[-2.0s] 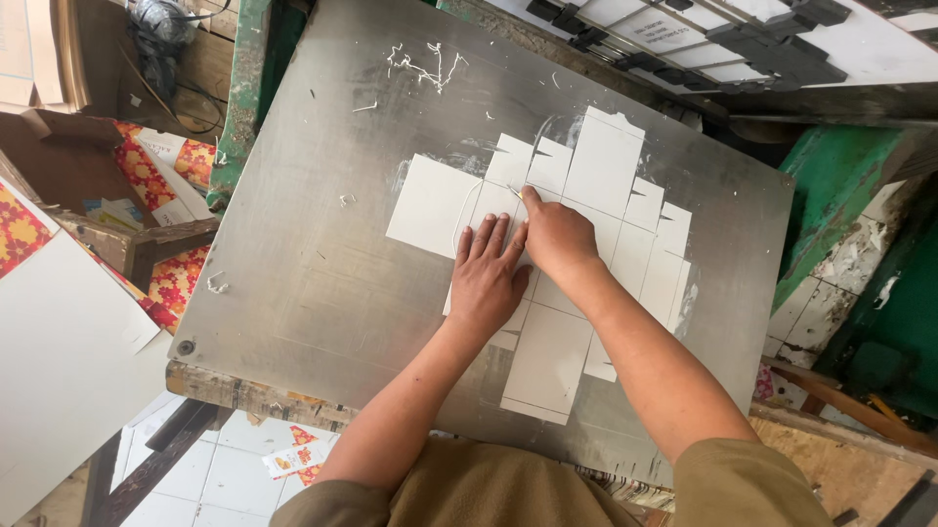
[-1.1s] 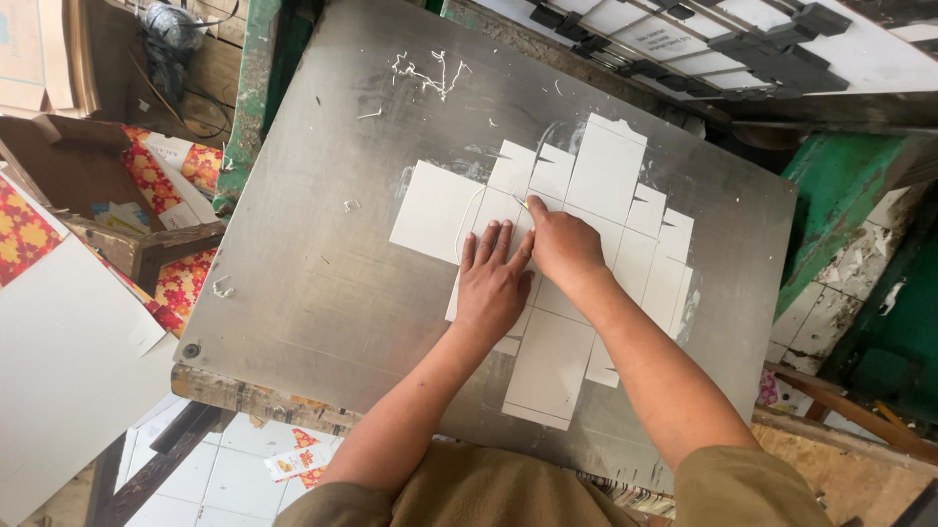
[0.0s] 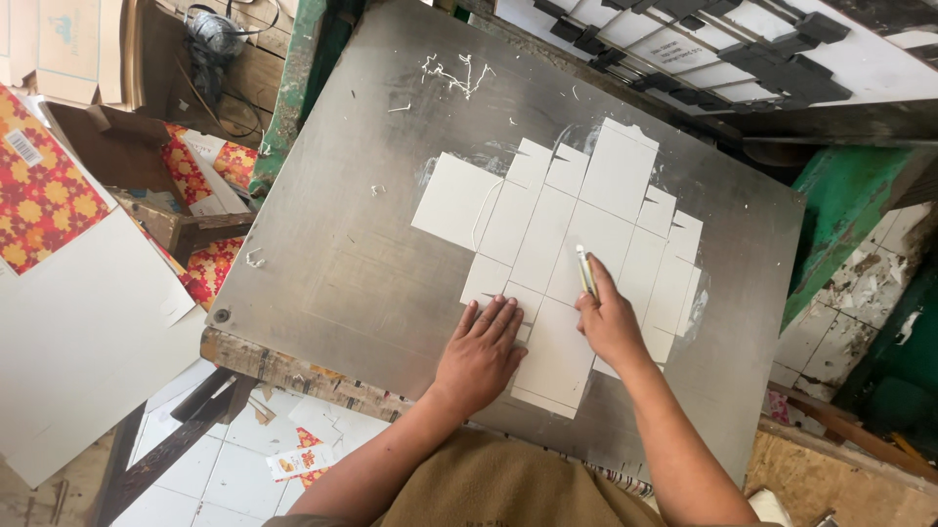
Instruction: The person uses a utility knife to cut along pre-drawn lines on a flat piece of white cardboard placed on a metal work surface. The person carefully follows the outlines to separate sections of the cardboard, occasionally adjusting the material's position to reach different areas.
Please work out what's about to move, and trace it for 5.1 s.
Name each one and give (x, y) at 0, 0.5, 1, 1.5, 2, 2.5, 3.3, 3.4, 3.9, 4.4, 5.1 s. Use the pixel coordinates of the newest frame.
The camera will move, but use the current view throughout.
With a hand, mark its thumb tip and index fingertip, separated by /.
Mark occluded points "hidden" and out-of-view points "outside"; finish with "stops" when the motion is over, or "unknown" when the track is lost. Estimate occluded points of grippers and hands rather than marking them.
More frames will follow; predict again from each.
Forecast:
yellow utility knife: (588, 277) (600, 317) (522, 292) (500, 275) (497, 274) (493, 270) stops
left hand: (524, 352)/(521, 313) (488, 325)/(475, 289) (507, 325)/(500, 290) (508, 317)/(498, 278) (509, 318)/(499, 278) (508, 321)/(498, 278) (507, 322)/(497, 279) (507, 322)/(497, 279) (507, 326)/(497, 279) (513, 329)/(502, 286) (531, 322)/(513, 289)
right hand: (586, 296)/(590, 257) (599, 329)/(609, 289) (529, 315)/(516, 269) (514, 300)/(495, 258) (513, 299)/(493, 256) (513, 300)/(493, 256) (513, 298)/(492, 256) (513, 300)/(492, 257) (511, 299)/(489, 258) (515, 303)/(492, 260) (529, 301)/(495, 265)

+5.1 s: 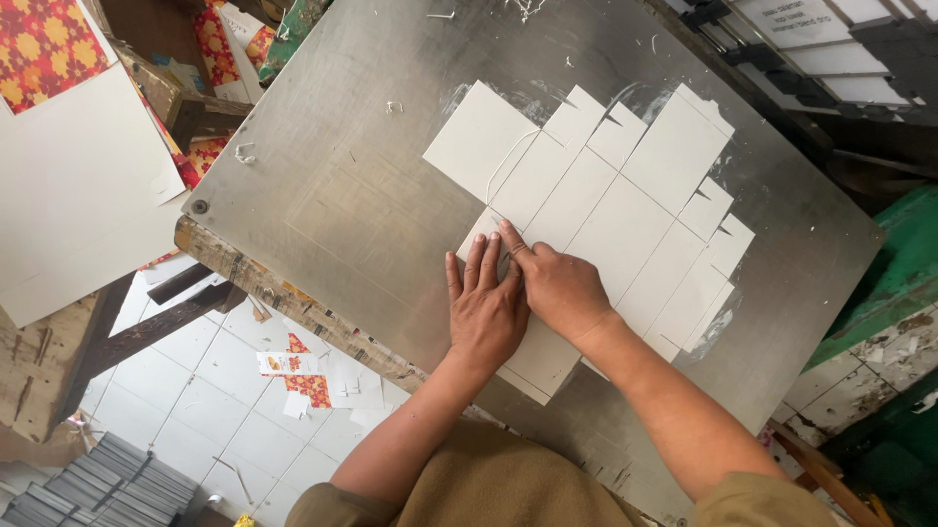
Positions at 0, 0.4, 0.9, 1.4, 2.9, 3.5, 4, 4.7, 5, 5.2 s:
yellow utility knife: (498, 224) (503, 228) (508, 233) (511, 232) (535, 224) (527, 228) (516, 228) stops
left hand: (528, 293)/(519, 253) (539, 291)/(522, 253) (546, 297)/(530, 258) (541, 301)/(525, 256) (518, 286)/(504, 243) stops
right hand: (531, 271)/(505, 222) (544, 271)/(508, 225) (555, 281)/(516, 231) (557, 273)/(517, 229) (567, 257)/(539, 216) (561, 260)/(530, 219) (552, 258)/(520, 219) (545, 261)/(516, 222) stops

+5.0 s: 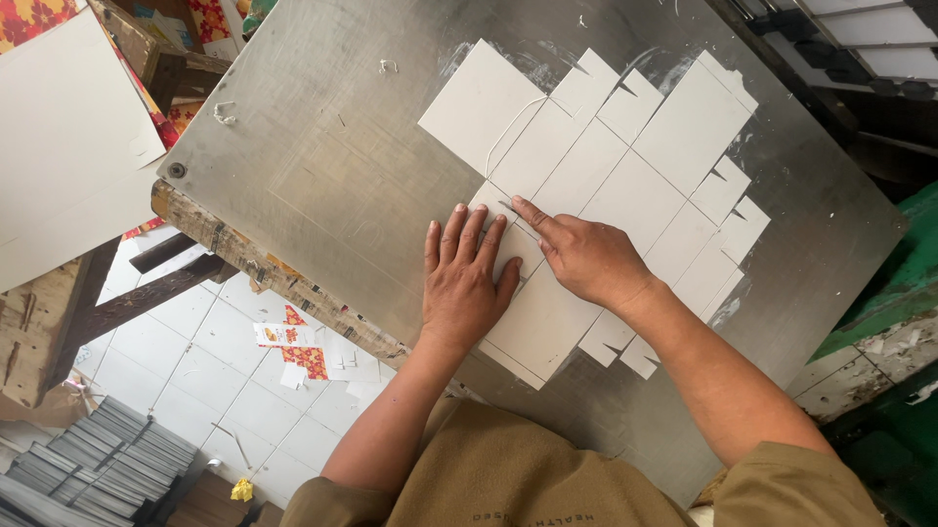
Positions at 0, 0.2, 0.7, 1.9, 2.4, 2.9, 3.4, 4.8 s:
right hand: (545, 240)/(516, 197) (546, 240)/(518, 195) (552, 240)/(524, 193) (559, 239)/(521, 197) (574, 228)/(528, 199) (579, 222)/(524, 200) (585, 218)/(527, 202) (591, 214)/(536, 201)

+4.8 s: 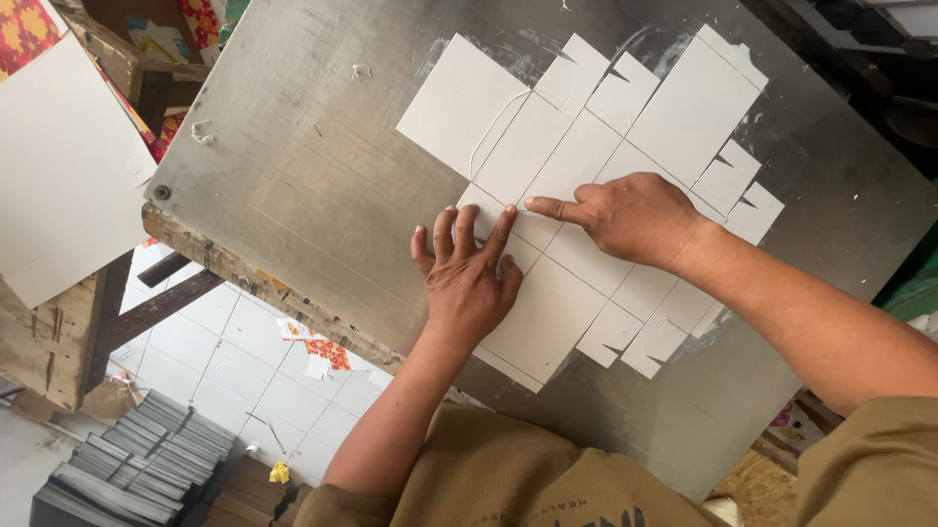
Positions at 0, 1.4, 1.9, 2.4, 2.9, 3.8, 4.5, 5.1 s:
yellow utility knife: (523, 206) (516, 232) (510, 222) (505, 214) (507, 215) (518, 256) (471, 198) (483, 197)
left hand: (506, 267)/(509, 209) (491, 257)/(503, 215) (491, 257)/(506, 213) (489, 259)/(506, 222) (489, 259)/(509, 222) (497, 266)/(505, 231) (452, 214)/(463, 199) (462, 204)/(467, 195)
right hand: (588, 212)/(530, 201) (526, 265)/(516, 209) (523, 265)/(512, 206) (528, 265)/(509, 208) (540, 263)/(514, 210) (517, 282)/(531, 221) (455, 286)/(496, 237) (483, 286)/(506, 253)

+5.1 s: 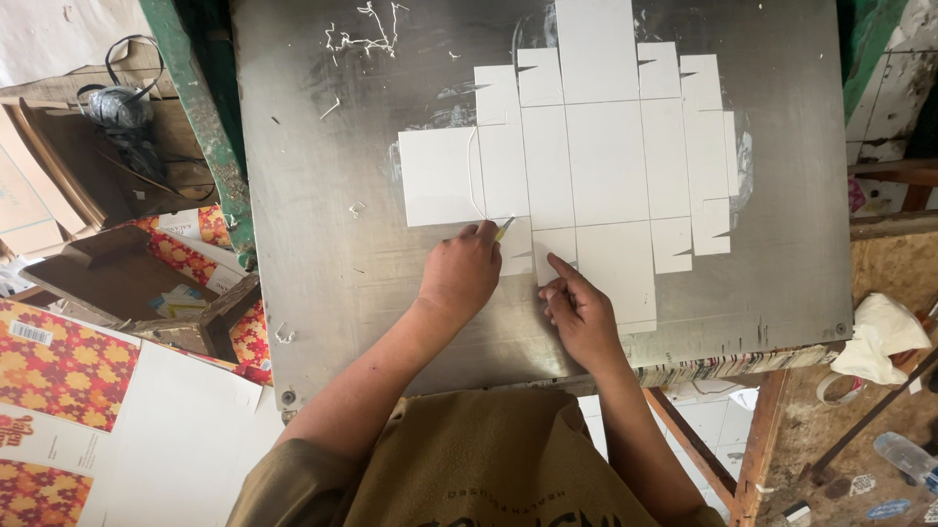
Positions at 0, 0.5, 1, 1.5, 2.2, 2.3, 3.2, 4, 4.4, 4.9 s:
yellow utility knife: (501, 233) (500, 230) (501, 229) (496, 232) (493, 232) (492, 230) (398, 281) (613, 272) (678, 234) (739, 238)
left hand: (491, 249)/(488, 240) (487, 251)/(486, 244) (484, 250)/(485, 246) (476, 251)/(480, 248) (459, 251)/(475, 244) (457, 250)/(473, 243) (401, 290)/(398, 272) (531, 290)/(512, 257) (576, 286)/(542, 241) (573, 295)/(539, 258)
right hand: (553, 293)/(549, 258) (552, 290)/(547, 255) (555, 285)/(550, 254) (558, 286)/(552, 255) (558, 290)/(554, 258) (560, 290)/(554, 258) (523, 232)/(523, 228) (609, 301)/(597, 281) (681, 249)/(659, 244) (743, 247)/(722, 240)

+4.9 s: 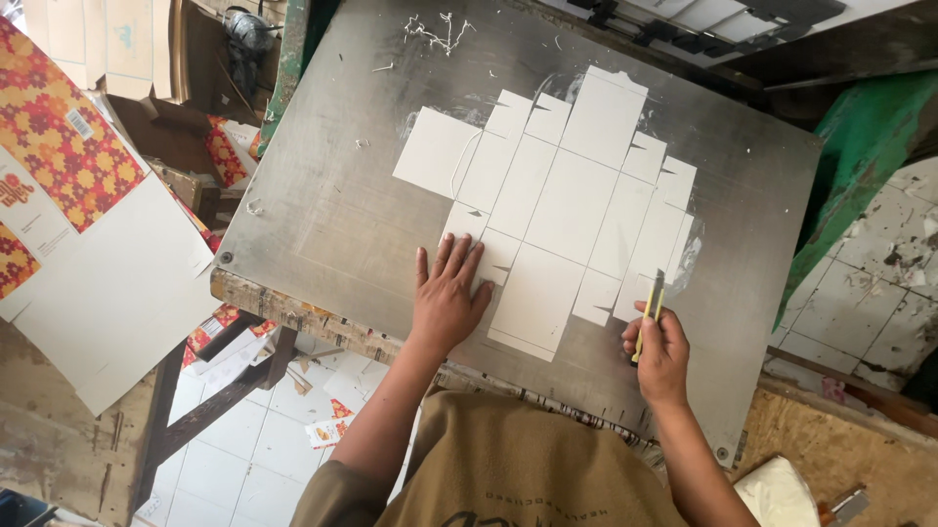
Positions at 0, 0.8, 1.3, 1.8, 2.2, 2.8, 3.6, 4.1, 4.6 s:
yellow utility knife: (651, 310) (660, 317) (686, 295) (694, 285) (694, 275) (712, 270) (718, 267) stops
left hand: (493, 288)/(481, 246) (503, 270)/(489, 230) (612, 340)/(613, 302) (651, 314)/(635, 269) (669, 342)/(670, 305) (664, 341)/(662, 312) (503, 278)/(490, 252) (510, 263)/(494, 234) (558, 272)/(556, 248)
right hand: (650, 318)/(638, 307) (668, 311)/(662, 295) (686, 315)/(688, 281) (703, 309)/(691, 264) (694, 293)/(688, 254) (703, 287)/(715, 259) (710, 285)/(726, 256) stops

